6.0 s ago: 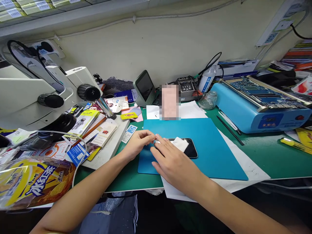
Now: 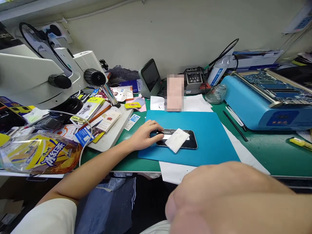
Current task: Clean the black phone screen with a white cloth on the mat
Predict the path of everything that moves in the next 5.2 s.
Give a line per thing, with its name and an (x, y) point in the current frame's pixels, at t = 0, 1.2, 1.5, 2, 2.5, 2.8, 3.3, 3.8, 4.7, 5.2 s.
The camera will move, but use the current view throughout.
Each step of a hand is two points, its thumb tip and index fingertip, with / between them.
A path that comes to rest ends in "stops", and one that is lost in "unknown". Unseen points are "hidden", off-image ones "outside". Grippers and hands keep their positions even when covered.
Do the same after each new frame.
white cloth: (177, 140) (177, 140) (178, 141) (182, 138) (172, 142) (189, 142) (183, 142) (183, 145) (180, 142) (180, 140)
left hand: (163, 135)/(164, 132) (164, 136)/(165, 131) (165, 146)/(166, 129) stops

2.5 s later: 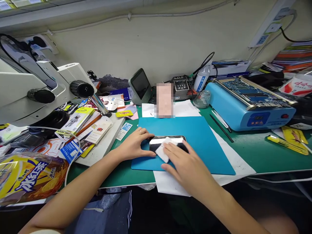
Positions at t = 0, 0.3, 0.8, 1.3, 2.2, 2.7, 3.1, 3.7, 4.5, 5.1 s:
white cloth: (164, 149) (180, 148) (175, 148) (175, 152) (172, 149) (172, 147) (180, 141) (184, 147) (201, 142) (201, 142)
left hand: (156, 155)/(157, 137) (157, 155)/(156, 137) (157, 155)/(156, 137) (157, 155)/(156, 137) (157, 154)/(156, 137) (157, 155)/(156, 137) (156, 155)/(157, 136) (157, 155)/(156, 137) (156, 156)/(153, 139) (157, 155)/(151, 141)
right hand: (162, 163)/(161, 148) (177, 159)/(176, 146) (172, 159)/(172, 147) (171, 162)/(172, 149) (171, 157)/(170, 147) (176, 153)/(170, 143) (180, 152)/(176, 139) (189, 151)/(183, 144) (149, 145)/(151, 147) (146, 142)/(149, 140)

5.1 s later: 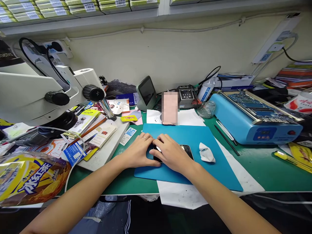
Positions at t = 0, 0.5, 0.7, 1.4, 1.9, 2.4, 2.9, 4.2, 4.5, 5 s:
white cloth: (207, 153) (207, 153) (207, 153) (207, 153) (207, 153) hidden hidden (169, 161) (181, 150) (184, 148)
clear screen protector: hidden hidden hidden hidden hidden (173, 152) (170, 140) (169, 136) stops
left hand: (160, 164)/(155, 149) (161, 167)/(155, 148) (160, 167)/(155, 147) (160, 167)/(156, 148) (161, 165)/(158, 148) (162, 160)/(159, 146) (158, 145)/(156, 138) (161, 168)/(160, 146) stops
right hand: (150, 150)/(153, 148) (149, 151)/(152, 147) (148, 152)/(152, 146) (148, 153)/(151, 143) (151, 152)/(152, 144) (178, 158)/(175, 151) (183, 137)/(180, 139) (168, 172)/(166, 158) (169, 171)/(172, 147) (169, 167)/(173, 145)

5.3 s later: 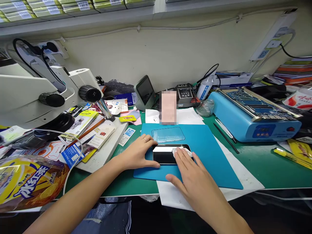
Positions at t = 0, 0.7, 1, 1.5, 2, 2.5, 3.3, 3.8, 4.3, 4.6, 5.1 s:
white cloth: (180, 153) (162, 148) (165, 155) (184, 154) (190, 158) (190, 157) (188, 155) (185, 160) (179, 158) (178, 159) (175, 158)
right hand: (166, 172)/(172, 150) (150, 177)/(155, 149) (154, 180)/(156, 155) (173, 179)/(172, 152) (173, 182)/(178, 153) (173, 182)/(180, 152) (173, 179)/(177, 152) (169, 181)/(174, 156) (160, 178)/(167, 156) (158, 179)/(162, 153) (156, 181)/(162, 156)

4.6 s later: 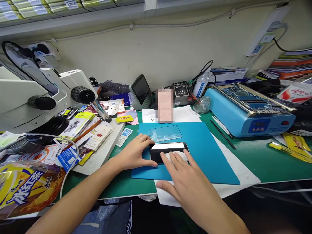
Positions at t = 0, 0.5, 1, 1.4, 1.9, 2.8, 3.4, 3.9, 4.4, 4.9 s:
white cloth: (175, 157) (172, 156) (167, 153) (156, 149) (155, 150) (164, 153) (183, 155) (182, 148) (183, 150) (185, 152)
left hand: (158, 166)/(157, 145) (158, 166)/(157, 145) (158, 166)/(157, 145) (157, 161)/(156, 145) (155, 160)/(156, 145) (158, 165)/(156, 145) stops
right hand: (155, 178)/(159, 152) (154, 180)/(160, 155) (154, 177)/(157, 154) (144, 178)/(149, 153) (142, 172)/(146, 151) (150, 168)/(154, 153) (173, 170)/(173, 151) (171, 163)/(174, 147) unknown

